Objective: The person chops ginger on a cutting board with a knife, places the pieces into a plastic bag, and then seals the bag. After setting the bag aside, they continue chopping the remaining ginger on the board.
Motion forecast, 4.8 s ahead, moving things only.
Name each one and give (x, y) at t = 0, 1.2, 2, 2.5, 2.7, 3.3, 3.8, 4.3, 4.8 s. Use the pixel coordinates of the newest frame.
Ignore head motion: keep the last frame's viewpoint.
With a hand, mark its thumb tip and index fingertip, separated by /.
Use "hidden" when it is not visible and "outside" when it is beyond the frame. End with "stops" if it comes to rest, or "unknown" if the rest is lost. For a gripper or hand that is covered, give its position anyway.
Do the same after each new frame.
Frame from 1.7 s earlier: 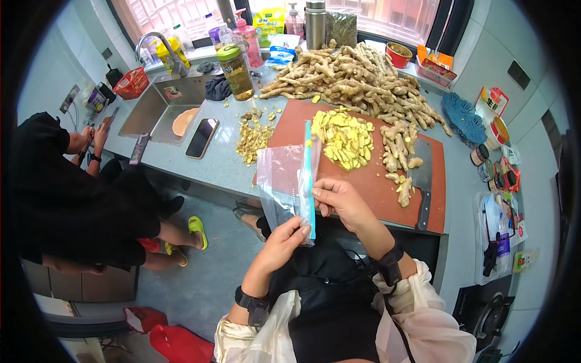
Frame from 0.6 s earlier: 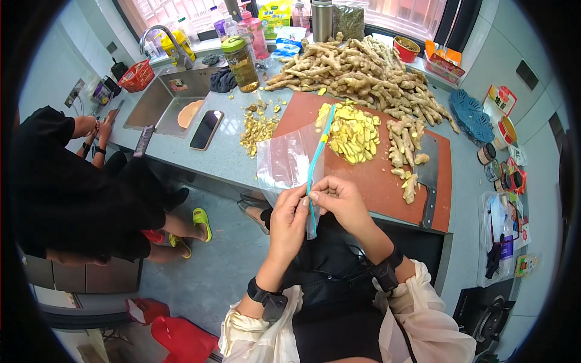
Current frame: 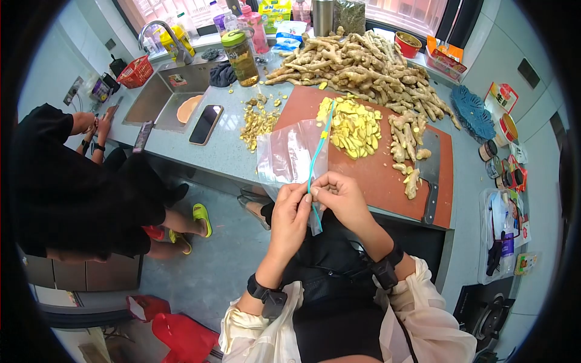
clear zip bag with blue seal: (290, 163) (295, 163) (289, 188) (299, 225) (311, 220) (290, 203) (285, 190) (276, 183) (280, 183)
left hand: (307, 196)/(311, 185) (310, 198)/(313, 195) (295, 167)/(299, 156) (302, 159)/(301, 159) (306, 163)/(306, 162) (270, 146)/(272, 146) (306, 180)/(296, 178) (307, 187)/(305, 186) (307, 187)/(308, 185)
right hand: (312, 189)/(310, 188) (317, 198)/(320, 196) (318, 221)/(320, 219) (331, 229)/(332, 225) (320, 196)/(325, 192) (320, 216)/(318, 214) (315, 197)/(318, 196) stops

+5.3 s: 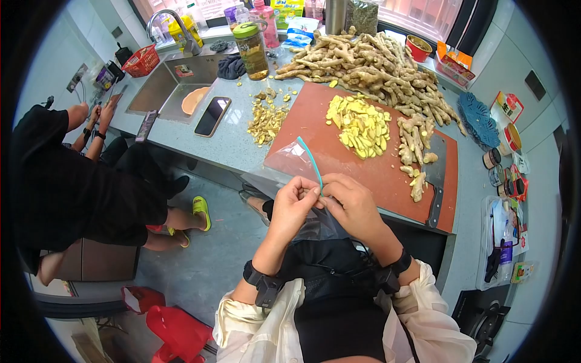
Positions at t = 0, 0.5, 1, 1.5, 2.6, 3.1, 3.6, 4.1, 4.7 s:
clear zip bag with blue seal: (289, 181) (291, 180) (290, 180) (290, 178) (295, 165) (313, 157) (301, 146) (317, 144) (316, 142)
left hand: (318, 188)/(318, 188) (321, 190)/(320, 189) (322, 191)/(322, 191) (323, 190)/(324, 190) (305, 168)/(296, 170) (265, 161)/(255, 164) (258, 147)/(259, 143) (297, 137)/(292, 141) (295, 124)/(296, 128)
right hand: (326, 199)/(326, 192) (329, 195)/(331, 193) (331, 195)/(332, 194) (335, 190)/(336, 188) (333, 168)/(346, 149) (369, 131)/(368, 122) (358, 135)/(357, 127) (341, 118)/(339, 122) (437, 195)/(450, 181)

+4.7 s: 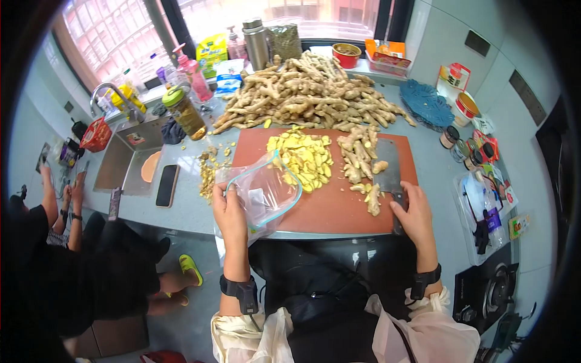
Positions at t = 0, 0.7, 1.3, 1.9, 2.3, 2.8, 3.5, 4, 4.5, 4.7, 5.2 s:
clear zip bag with blue seal: (256, 195) (253, 179) (255, 188) (246, 190) (248, 190) (252, 185) (258, 177) (257, 183) (251, 190) (256, 186) (259, 185)
cleaver with black handle: (389, 172) (411, 162) (364, 224) (341, 218) (365, 189) (351, 189) (334, 190) (348, 178) (311, 173) (342, 170) (323, 194)
pile of yellow ginger slices: (302, 158) (302, 158) (302, 158) (302, 158) (302, 158) (302, 158) (301, 158) (306, 156) (288, 163) stops
left hand: (232, 184)/(235, 187) (220, 173)/(222, 175) (230, 177)/(230, 176) (217, 180)/(215, 177) (218, 182)/(217, 179) (229, 176)/(231, 174) (252, 168)/(259, 167) (268, 170)/(267, 160) (263, 170)/(262, 157) (260, 171)/(262, 162) (264, 171)/(270, 164)
right hand: (394, 203)/(404, 184) (421, 201)/(429, 177) (389, 263)/(388, 234) (359, 260)/(360, 229) (381, 233)/(384, 201) (361, 230)/(364, 202) (351, 228)/(350, 201) (369, 221)/(368, 188) (344, 221)/(337, 181) (366, 215)/(365, 183) (339, 232)/(339, 203)

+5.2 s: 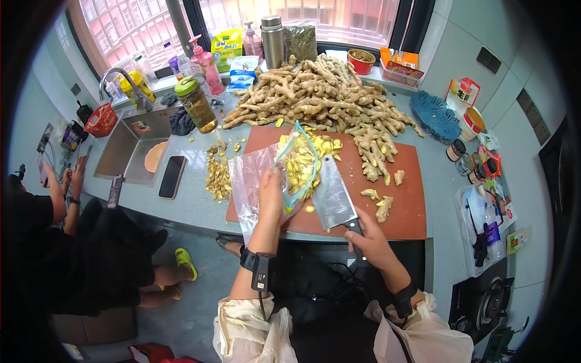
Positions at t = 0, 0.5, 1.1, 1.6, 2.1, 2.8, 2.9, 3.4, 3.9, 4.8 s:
clear zip bag with blue seal: (269, 183) (267, 182) (266, 181) (265, 181) (275, 177) (256, 179) (257, 178) (257, 179) (257, 179) (262, 175)
cleaver with black handle: (332, 197) (333, 199) (356, 184) (324, 179) (351, 151) (328, 139) (324, 146) (324, 132) (321, 131) (402, 143)
pile of yellow ginger slices: (307, 163) (310, 164) (323, 158) (303, 161) (300, 157) (304, 155) (306, 156) (308, 158) (309, 160) (319, 163)
left hand: (276, 169)/(281, 163) (268, 169)/(275, 164) (282, 170)/(284, 160) (275, 167)/(279, 158) (244, 161)/(251, 154) (213, 163)/(218, 153) (213, 163)/(216, 153) (213, 163)/(217, 153) (215, 166)/(218, 155) (331, 153)/(329, 151)
right hand: (347, 235)/(348, 207) (352, 235)/(350, 209) (383, 226)/(379, 195) (354, 229)/(347, 190) (383, 196)/(374, 163) (361, 153)/(345, 138) (367, 160)/(351, 145) (362, 152)/(348, 135) (358, 152)/(345, 135) (432, 193)/(431, 167)

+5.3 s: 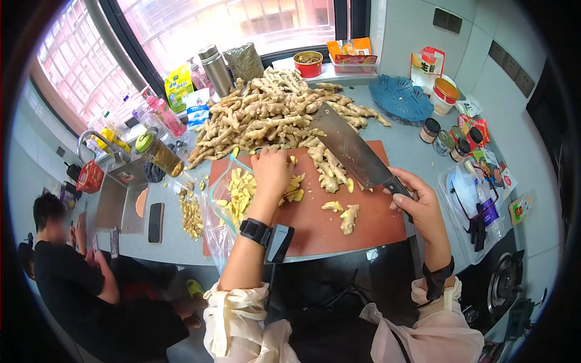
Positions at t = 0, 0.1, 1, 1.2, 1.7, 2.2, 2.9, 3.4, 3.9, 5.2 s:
clear zip bag with blue seal: (225, 207) (225, 207) (235, 211) (232, 210) (234, 209) (232, 210) (227, 218) (227, 218) (236, 205) (205, 205)
cleaver with black handle: (353, 150) (353, 150) (322, 196) (304, 203) (280, 212) (296, 207) (271, 213) (258, 208) (306, 173) (263, 174)
pile of yellow ginger slices: (280, 187) (283, 187) (264, 191) (263, 193) (257, 193) (270, 191) (250, 199) (240, 205) (250, 193) (242, 199)
left hand: (286, 164)/(284, 161) (290, 153)/(285, 150) (210, 211)/(210, 214) (222, 208)/(225, 210) (231, 208)/(233, 205) (225, 204)/(226, 209) (233, 196)/(235, 198) (228, 201)/(231, 202) (201, 195)/(205, 197) (157, 179)/(161, 181)
right hand: (396, 199)/(391, 170) (396, 200)/(391, 171) (350, 232)/(349, 206) (327, 239)/(327, 213) (305, 240)/(302, 219) (330, 238)/(326, 217) (312, 240)/(299, 210) (305, 246)/(287, 212) (339, 211)/(332, 179) (313, 202)/(292, 180)

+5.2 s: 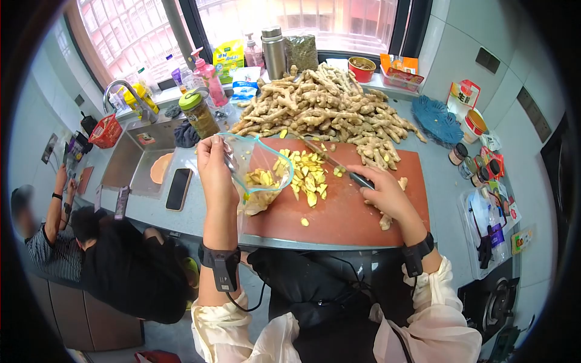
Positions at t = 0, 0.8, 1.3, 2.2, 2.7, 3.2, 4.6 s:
clear zip bag with blue seal: (256, 177) (252, 181) (261, 189) (272, 191) (272, 192) (266, 195) (244, 190)
cleaver with black handle: (325, 157) (321, 174) (364, 186) (321, 204) (352, 199) (331, 197) (329, 157)
pile of yellow ginger slices: (289, 180) (283, 182) (293, 181) (301, 182) (332, 179) (306, 180) (254, 187)
left hand: (216, 136)/(219, 139) (206, 147)/(212, 152) (251, 168)/(261, 169) (271, 173)/(282, 171) (265, 172)/(274, 172) (280, 170)/(285, 163) (196, 169)/(204, 163)
right hand: (368, 193)/(352, 168) (363, 190)/(348, 175) (388, 225)/(387, 207) (346, 237)/(342, 221) (383, 233)/(379, 216) (365, 230)/(358, 202) (363, 192)/(356, 166)

